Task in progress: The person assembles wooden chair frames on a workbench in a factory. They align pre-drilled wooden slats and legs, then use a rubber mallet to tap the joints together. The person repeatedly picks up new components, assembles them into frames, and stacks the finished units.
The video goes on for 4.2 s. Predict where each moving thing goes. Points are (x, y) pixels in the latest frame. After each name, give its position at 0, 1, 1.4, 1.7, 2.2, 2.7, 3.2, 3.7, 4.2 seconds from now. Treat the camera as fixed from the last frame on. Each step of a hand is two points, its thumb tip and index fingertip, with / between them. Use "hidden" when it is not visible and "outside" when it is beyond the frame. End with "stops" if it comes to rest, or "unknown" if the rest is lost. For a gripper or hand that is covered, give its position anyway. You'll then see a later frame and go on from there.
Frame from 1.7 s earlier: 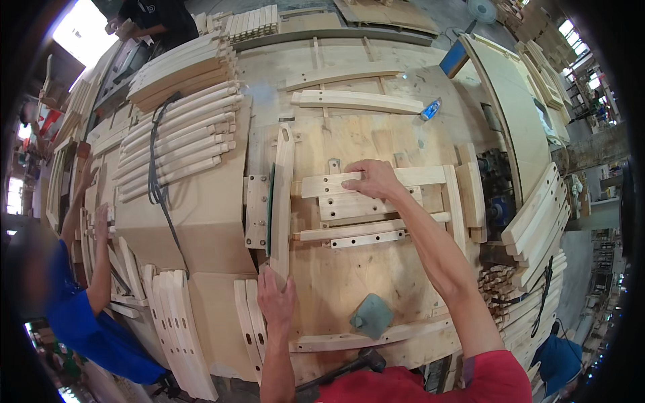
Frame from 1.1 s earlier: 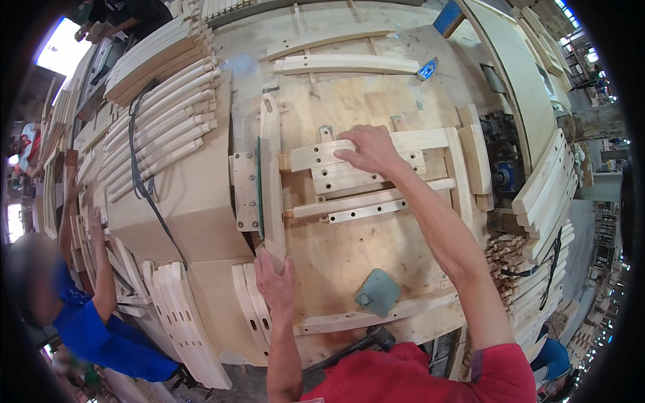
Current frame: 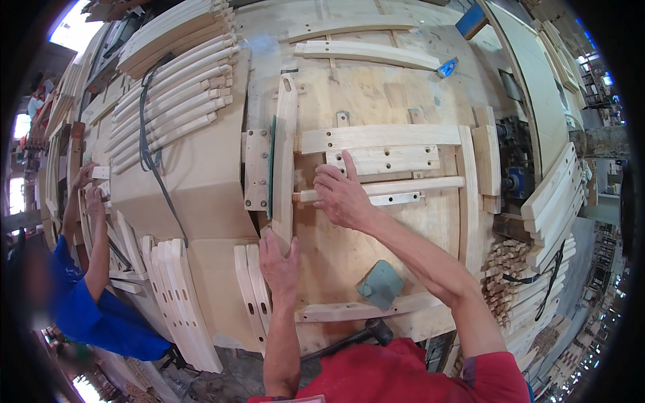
wooden chair frame: (375, 166) (374, 166) (369, 166) (372, 168) (368, 186) (371, 169) (372, 163) stops
left hand: (294, 240)/(270, 229) (291, 243)/(271, 230) (293, 246)/(271, 234) (294, 247)/(273, 234) (294, 251)/(271, 248) (292, 244)/(277, 240) (293, 231)/(275, 229) stops
right hand: (318, 205)/(317, 190) (316, 209)/(317, 193) (310, 212)/(308, 194) (310, 213)/(309, 195) (310, 220)/(309, 208) (312, 212)/(307, 196) (417, 201)/(427, 181) (453, 234)/(469, 216) (450, 238)/(474, 221)

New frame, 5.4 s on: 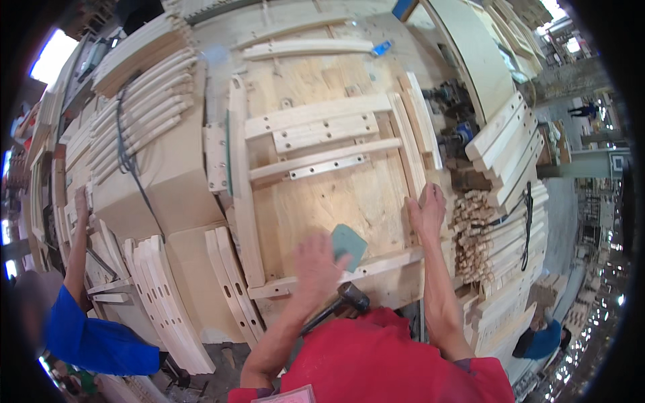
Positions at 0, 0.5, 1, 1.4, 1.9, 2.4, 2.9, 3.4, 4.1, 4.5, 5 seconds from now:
green square pad: (348, 247) (236, 155) (230, 114) (228, 120) (228, 120) (229, 119) (228, 120) (229, 122) (228, 123) (223, 122) (350, 222)
left hand: (343, 256)/(322, 230) (236, 157)/(233, 161) (235, 117)/(229, 118) (235, 127)/(223, 123) (233, 134)/(226, 122) (227, 138)/(225, 123) (230, 136)/(227, 123) (231, 136)/(226, 121) (232, 132)/(228, 120) (222, 131)/(219, 136) (262, 213)/(236, 208)
right hand: (413, 198)/(434, 182) (301, 117)/(310, 98) (283, 124)/(299, 112) (277, 126)/(294, 115) (280, 126)/(295, 116) (278, 127)/(294, 117) (278, 127)/(295, 117) (280, 126)/(298, 115) (282, 126)/(300, 116) (294, 124)/(305, 105) (405, 184)/(418, 175)

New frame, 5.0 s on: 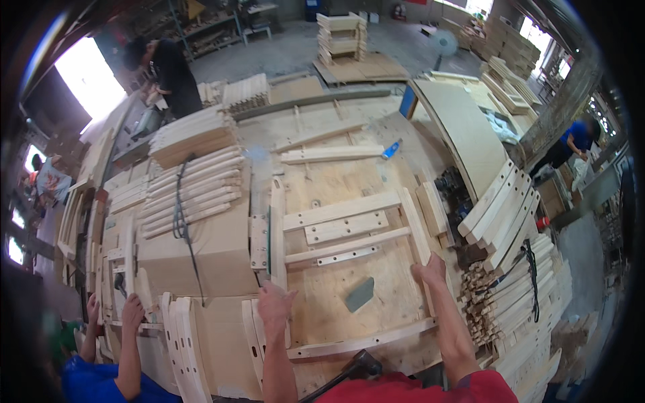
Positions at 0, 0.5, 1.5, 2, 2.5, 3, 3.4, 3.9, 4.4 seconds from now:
wooden chair frame: (348, 240) (368, 285) (361, 380) (361, 390) (367, 395) (365, 400) (370, 382) (345, 329) (427, 86)
left hand: (291, 292)/(270, 286) (248, 328)/(245, 285) outside/(241, 401) outside outside outside outside outside/(303, 366) (293, 256)/(283, 250)
right hand: (413, 266)/(425, 257) (461, 270)/(476, 258) (464, 362)/(475, 337) (473, 351)/(473, 349) (463, 356)/(464, 356) (464, 380)/(472, 366) (464, 368)/(478, 356) (474, 327)/(476, 309) (496, 225)/(480, 245)

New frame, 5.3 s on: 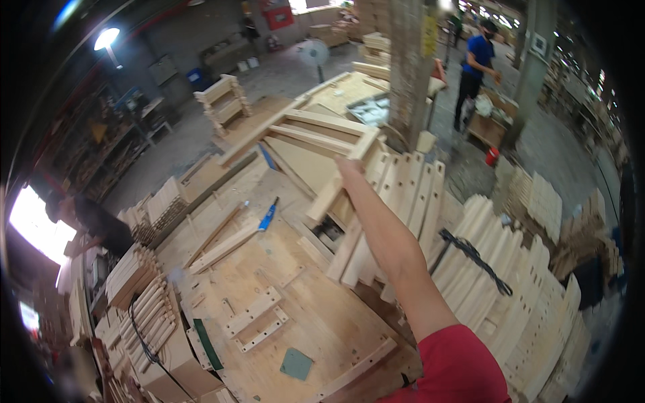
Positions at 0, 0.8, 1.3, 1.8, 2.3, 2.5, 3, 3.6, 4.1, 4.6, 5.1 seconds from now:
slotted wooden chair leg: outside outside outside (206, 366) (216, 359) (219, 359) (213, 376) (213, 376) (215, 352) (213, 350) (210, 350)
slotted wooden chair leg: hidden (424, 236) (370, 293) (327, 281) (330, 290) stops
round wooden dowel rail: hidden hidden hidden hidden hidden (459, 290) (377, 389) (280, 347) (257, 331) stops
left hand: outside outside outside (234, 369)/(221, 368) (239, 382)/(222, 378) (240, 377)/(225, 374) (311, 396)/(299, 384) (274, 371)/(257, 360) (255, 390)/(235, 379) stops
right hand: (333, 157)/(354, 162) (418, 221)/(415, 218) (389, 334)/(394, 294) (337, 303)/(340, 280) (417, 325)/(412, 317) (430, 316)/(426, 313) outside (283, 363)/(266, 359) (258, 341)/(250, 334) (245, 343)/(244, 339) (242, 348)/(239, 346)

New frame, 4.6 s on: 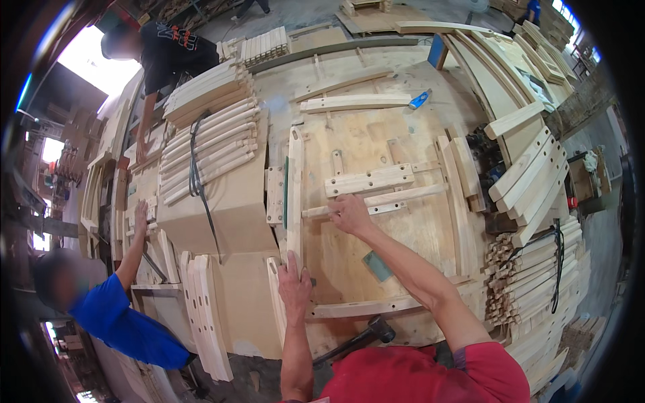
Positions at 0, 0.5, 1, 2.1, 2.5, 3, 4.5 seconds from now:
round wooden dowel rail: (375, 200) (371, 202) (369, 204) (357, 203) (365, 201) stops
wide curved wooden slat: (356, 101) (356, 101) (356, 101) (356, 101) (355, 100) (371, 152) (365, 160)
left hand: (304, 272)/(289, 251) (304, 274)/(288, 255) (301, 267)/(283, 250) (238, 178)/(225, 168) (243, 181)/(228, 171) (243, 177)/(230, 169) (374, 160)/(363, 148)
right hand: (329, 214)/(330, 209) (321, 219)/(319, 214) (312, 222)/(312, 218) (312, 210)/(312, 204) (357, 112)/(355, 94) (379, 160)/(370, 142) (452, 233)/(466, 215)

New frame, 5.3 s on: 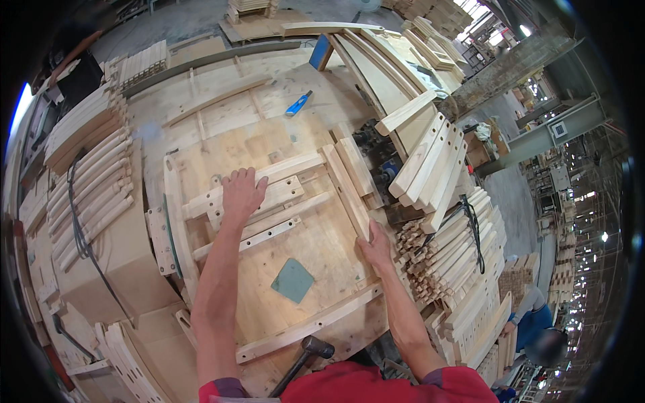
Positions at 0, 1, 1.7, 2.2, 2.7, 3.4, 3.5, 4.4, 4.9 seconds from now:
left hand: (266, 179)/(253, 173) (291, 177)/(271, 161) (323, 207)/(316, 199) (322, 207)/(316, 200) (321, 206)/(315, 198) (326, 206)/(323, 171) (322, 205)/(319, 169) (296, 182)/(277, 157) (290, 178)/(271, 166)
right hand: (359, 238)/(369, 216) (350, 244)/(361, 222) (351, 245)/(365, 222) (353, 246)/(365, 224) (354, 244)/(364, 222) (352, 245)/(368, 225) (346, 242)/(362, 228) (350, 246)/(365, 234) (348, 244)/(366, 229)

